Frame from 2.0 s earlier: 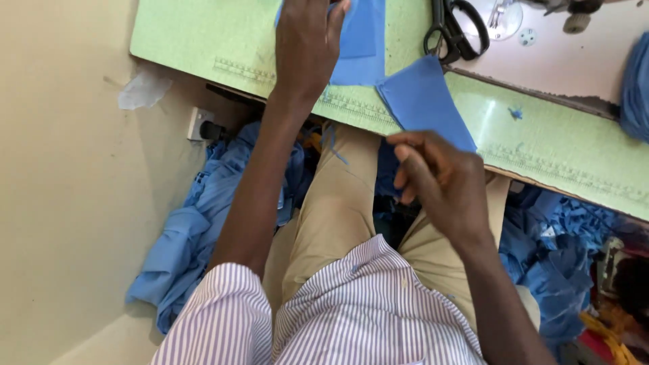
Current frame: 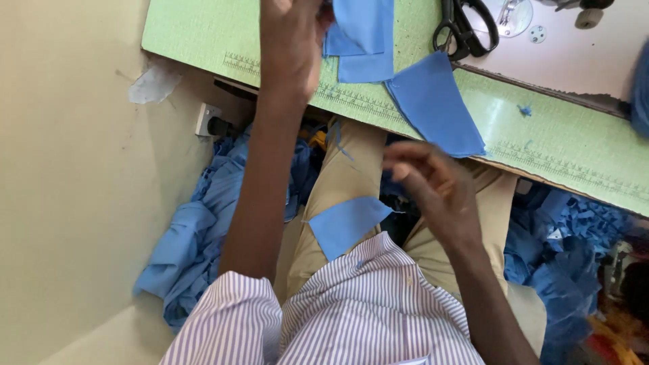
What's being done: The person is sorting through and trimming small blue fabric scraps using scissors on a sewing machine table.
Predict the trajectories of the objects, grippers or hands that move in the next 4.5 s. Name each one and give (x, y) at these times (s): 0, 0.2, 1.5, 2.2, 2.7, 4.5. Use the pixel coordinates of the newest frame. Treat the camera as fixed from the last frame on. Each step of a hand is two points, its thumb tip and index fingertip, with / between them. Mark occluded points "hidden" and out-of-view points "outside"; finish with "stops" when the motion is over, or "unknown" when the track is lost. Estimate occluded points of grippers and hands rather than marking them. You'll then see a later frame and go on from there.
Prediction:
blue fabric wedge: (347, 224) (347, 224) (347, 224) (347, 224) (349, 207) (447, 109)
blue fabric wedge: (358, 22) (420, 107) (480, 109) (455, 121) (455, 121) hidden
left hand: outside (372, 84)/(377, 90) (442, 79)/(440, 41) (457, 131)/(447, 77) (364, 217)/(377, 226) unknown
right hand: (394, 171)/(389, 155) (451, 127)/(417, 116) (469, 137)/(484, 150) (457, 176)/(472, 140) (366, 208)/(371, 198) (466, 129)/(479, 142)

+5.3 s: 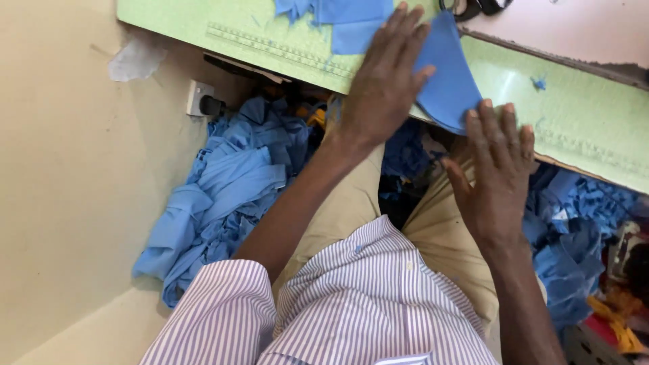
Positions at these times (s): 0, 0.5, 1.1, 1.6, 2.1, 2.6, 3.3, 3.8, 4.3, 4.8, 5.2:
blue fabric wedge: hidden (366, 26) (520, 123) (505, 75) (508, 68) (466, 75) (466, 75) (466, 75) hidden hidden hidden
blue fabric wedge: hidden hidden hidden hidden hidden hidden (336, 5) (444, 131) (475, 71) (466, 69) (455, 69)
left hand: (434, 69)/(427, 22) outside (465, 65)/(464, 61) (443, 23)/(452, 4) (460, 115)/(454, 57) (460, 117)/(465, 53) outside (430, 87)/(425, 87) (448, 33)/(432, 22) (451, 31)/(450, 1) (454, 77)/(445, 18)
right hand: (446, 156)/(469, 113) (455, 140)/(473, 108) (414, 127)/(415, 114) (488, 112)/(493, 122) (477, 111)/(492, 125) (439, 161)/(468, 118) (437, 142)/(480, 94) (446, 158)/(446, 159) (489, 109)/(492, 129) (473, 113)/(500, 135) (481, 118)/(502, 132)

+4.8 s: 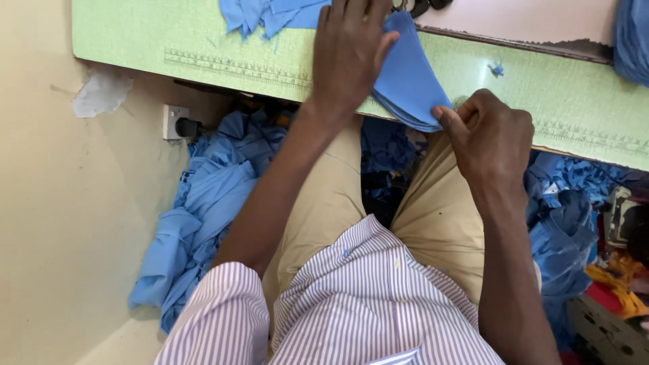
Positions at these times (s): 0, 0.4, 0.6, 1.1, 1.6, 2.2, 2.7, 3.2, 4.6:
blue fabric wedge: hidden hidden hidden hidden (265, 23) (269, 23) (281, 31) (287, 20) (404, 78)
left hand: (401, 34)/(392, 6) (414, 76)/(392, 21) (389, 50)/(366, 4) unknown
right hand: (435, 110)/(463, 128) (442, 114)/(463, 126) (440, 114)/(460, 125) (469, 107)/(480, 117) (443, 125)/(450, 125) (382, 139)/(390, 139) (337, 73)/(355, 68) unknown

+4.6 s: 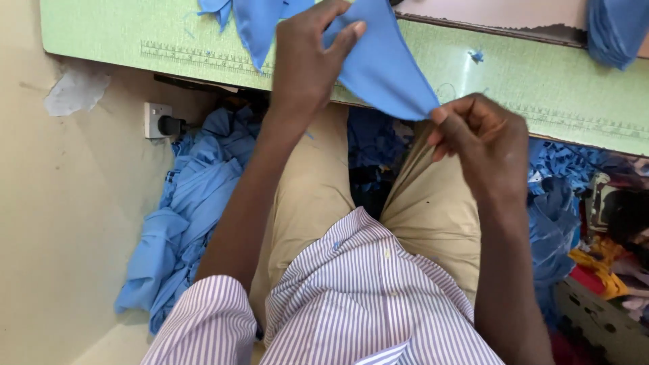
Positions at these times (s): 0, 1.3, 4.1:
black-handled tailor scissors: outside outside (374, 15)
stack of blue fabric wedges: (361, 58) (361, 58) (347, 59)
blue fabric wedge: (383, 63) (370, 60) hidden
left hand: (361, 26)/(356, 8) outside (407, 118)/(402, 101)
right hand: (431, 112)/(432, 119) (417, 100)/(432, 100) (388, 3)/(407, 14)

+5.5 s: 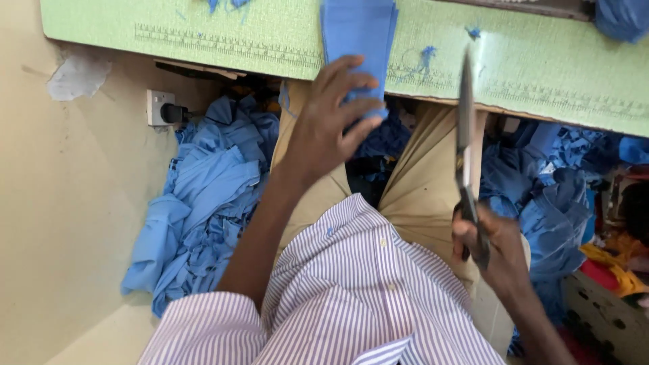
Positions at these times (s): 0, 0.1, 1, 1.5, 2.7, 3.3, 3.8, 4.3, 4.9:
black-handled tailor scissors: (464, 162) (446, 180) (406, 164) (408, 167) (392, 149) (528, 76) (459, 13) (551, 39) (551, 39)
stack of blue fabric wedges: (358, 51) (358, 57) (368, 78) (370, 84) (386, 109) (328, 130) (386, 70) outside outside
left hand: (383, 118)/(379, 106) (373, 141)/(367, 107) (364, 102)/(367, 98) (372, 103)/(363, 116) (369, 116)/(367, 127) (329, 115)/(326, 133) (383, 47)/(370, 71) outside outside
right hand: (457, 223)/(452, 237) (443, 238)/(447, 258) (409, 222)/(413, 223) (406, 220)/(422, 229) (379, 203)/(393, 214) (514, 135)/(535, 172) (475, 63)/(502, 57) (630, 65)/(625, 67) outside

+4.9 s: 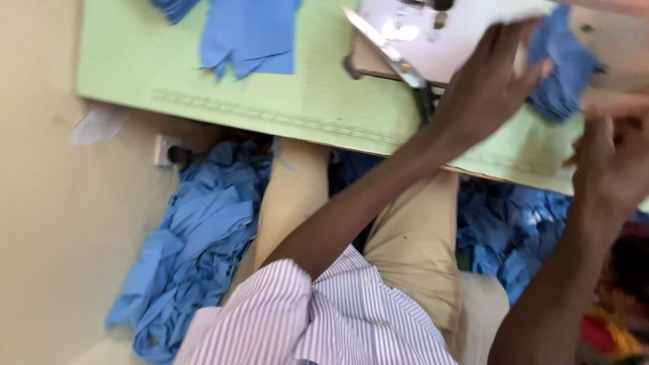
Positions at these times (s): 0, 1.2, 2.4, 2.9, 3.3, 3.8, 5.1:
blue fabric wedge: hidden (314, 130) (324, 101) (324, 101) (324, 101) hidden hidden
blue fabric wedge: hidden hidden (215, 37) (295, 162) (321, 161) (330, 107) (303, 114)
left hand: (547, 65)/(539, 22) (299, 83)/(315, 82) (231, 3)/(234, 35) (253, 144)/(280, 129) (316, 121)/(320, 123) (335, 64)/(334, 53) (255, 55)/(243, 24)
right hand: (596, 112)/(597, 119) (308, 134)/(314, 119) (342, 138)/(350, 138) (315, 163)/(313, 151) (372, 200)/(382, 191) (381, 140)/(387, 147) (370, 181)/(374, 149)

